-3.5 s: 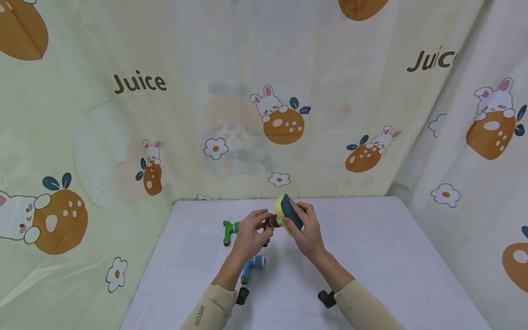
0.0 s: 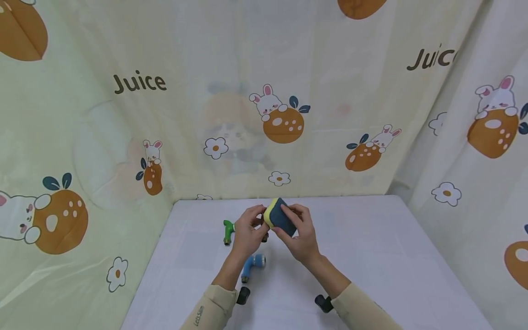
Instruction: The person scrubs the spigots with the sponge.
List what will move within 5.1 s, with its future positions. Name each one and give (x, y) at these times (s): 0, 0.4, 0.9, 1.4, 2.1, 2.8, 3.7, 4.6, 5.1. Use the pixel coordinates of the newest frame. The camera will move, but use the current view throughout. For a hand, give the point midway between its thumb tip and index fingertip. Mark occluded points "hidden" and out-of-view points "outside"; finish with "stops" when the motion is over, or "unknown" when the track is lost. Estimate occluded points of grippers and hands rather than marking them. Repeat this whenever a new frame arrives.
yellow and dark blue sponge: (279, 216) (281, 215) (284, 215) (287, 214) (283, 214) (283, 214) (289, 220) (302, 223) (300, 224)
brown spigot: (265, 228) (266, 225) (269, 222) (270, 223) (274, 227) (275, 232) (274, 236) (277, 261) (273, 262)
left hand: (278, 212) (279, 215) (279, 217) (281, 218) (283, 221) (287, 225) (287, 231) (289, 255) (286, 257)
right hand: (286, 217) (287, 214) (287, 210) (289, 206) (292, 209) (294, 209) (300, 211) (310, 217) (307, 218)

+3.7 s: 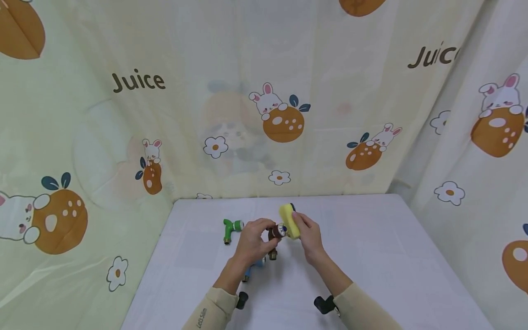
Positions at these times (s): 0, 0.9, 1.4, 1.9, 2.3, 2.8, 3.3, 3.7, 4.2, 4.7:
yellow and dark blue sponge: (289, 219) (302, 223) (300, 223) stops
brown spigot: (274, 236) (277, 260) (273, 261) (272, 259) stops
green spigot: (230, 227) (230, 227) (230, 227) (230, 227) (230, 227) (230, 227) (230, 227) (233, 229) (233, 233) (238, 217)
left hand: (287, 231) (289, 255) (286, 256) (282, 254) (283, 255) (266, 228) (252, 225) (246, 228) (249, 231) (253, 211)
right hand: (300, 211) (310, 216) stops

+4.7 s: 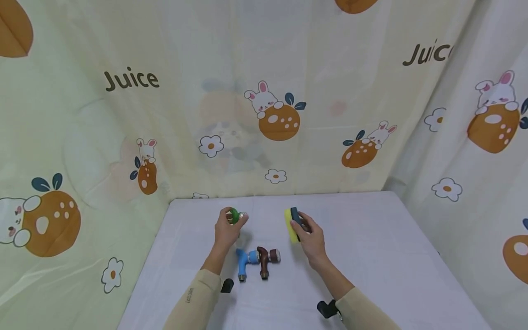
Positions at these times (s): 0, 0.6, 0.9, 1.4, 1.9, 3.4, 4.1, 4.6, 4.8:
yellow and dark blue sponge: (294, 222) (279, 222) (274, 221) (276, 218) (279, 214) (287, 213) (272, 219) (275, 218) (277, 218)
green spigot: (234, 216) (264, 220) (264, 223) (266, 226) (268, 226) (269, 221) (263, 227) stops
left hand: (249, 210) (270, 209) (270, 210) (274, 212) (274, 213) (276, 212) (272, 210) (274, 214) (275, 215)
right hand: (302, 215) (286, 218) (282, 219) (282, 218) (282, 214) (294, 208) (280, 218) stops

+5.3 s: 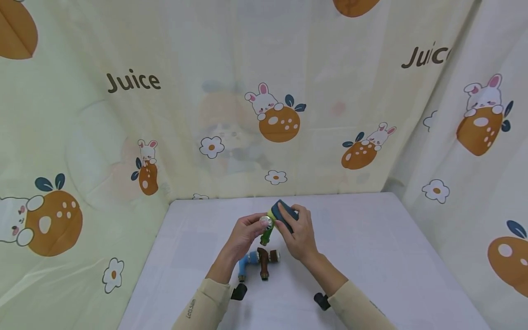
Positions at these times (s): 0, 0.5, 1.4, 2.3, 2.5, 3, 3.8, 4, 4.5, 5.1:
yellow and dark blue sponge: (283, 214) (288, 212) (278, 217) (275, 219) (277, 218) (285, 212) (291, 211) (291, 211) (294, 210) (274, 216)
green spigot: (267, 228) (270, 228) (266, 210) (264, 217) (266, 220) (273, 222) (278, 224) (279, 224) (276, 220) (262, 210)
left hand: (278, 217) (281, 219) (268, 201) (272, 206) (273, 209) (277, 211) (283, 213) (283, 214) (279, 210) (271, 204)
right hand: (285, 212) (292, 207) (286, 215) (281, 221) (282, 220) (288, 211) (296, 204) (296, 203) (301, 203) (279, 218)

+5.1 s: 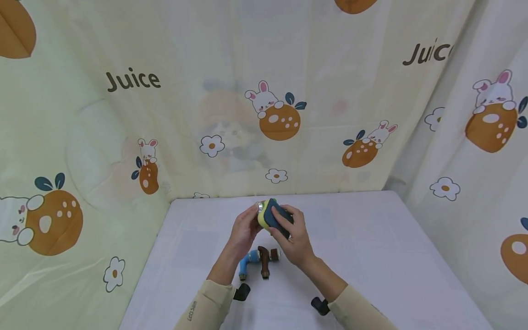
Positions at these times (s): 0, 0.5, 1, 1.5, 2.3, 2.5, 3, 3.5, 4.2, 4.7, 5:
yellow and dark blue sponge: (274, 215) (280, 214) (283, 210) (286, 208) (282, 218) (280, 218) (280, 216) (282, 213) (285, 212) stops
green spigot: (262, 209) (272, 221) (274, 221) (274, 221) (265, 208) (264, 208) (266, 207) (264, 208) (267, 214) (268, 219) (270, 220)
left hand: (271, 203) (276, 207) (278, 208) (282, 212) (262, 199) (264, 198) (266, 198) (274, 206) (279, 213) (283, 217) (284, 217)
right hand: (279, 217) (284, 211) (287, 208) (290, 205) (291, 215) stops

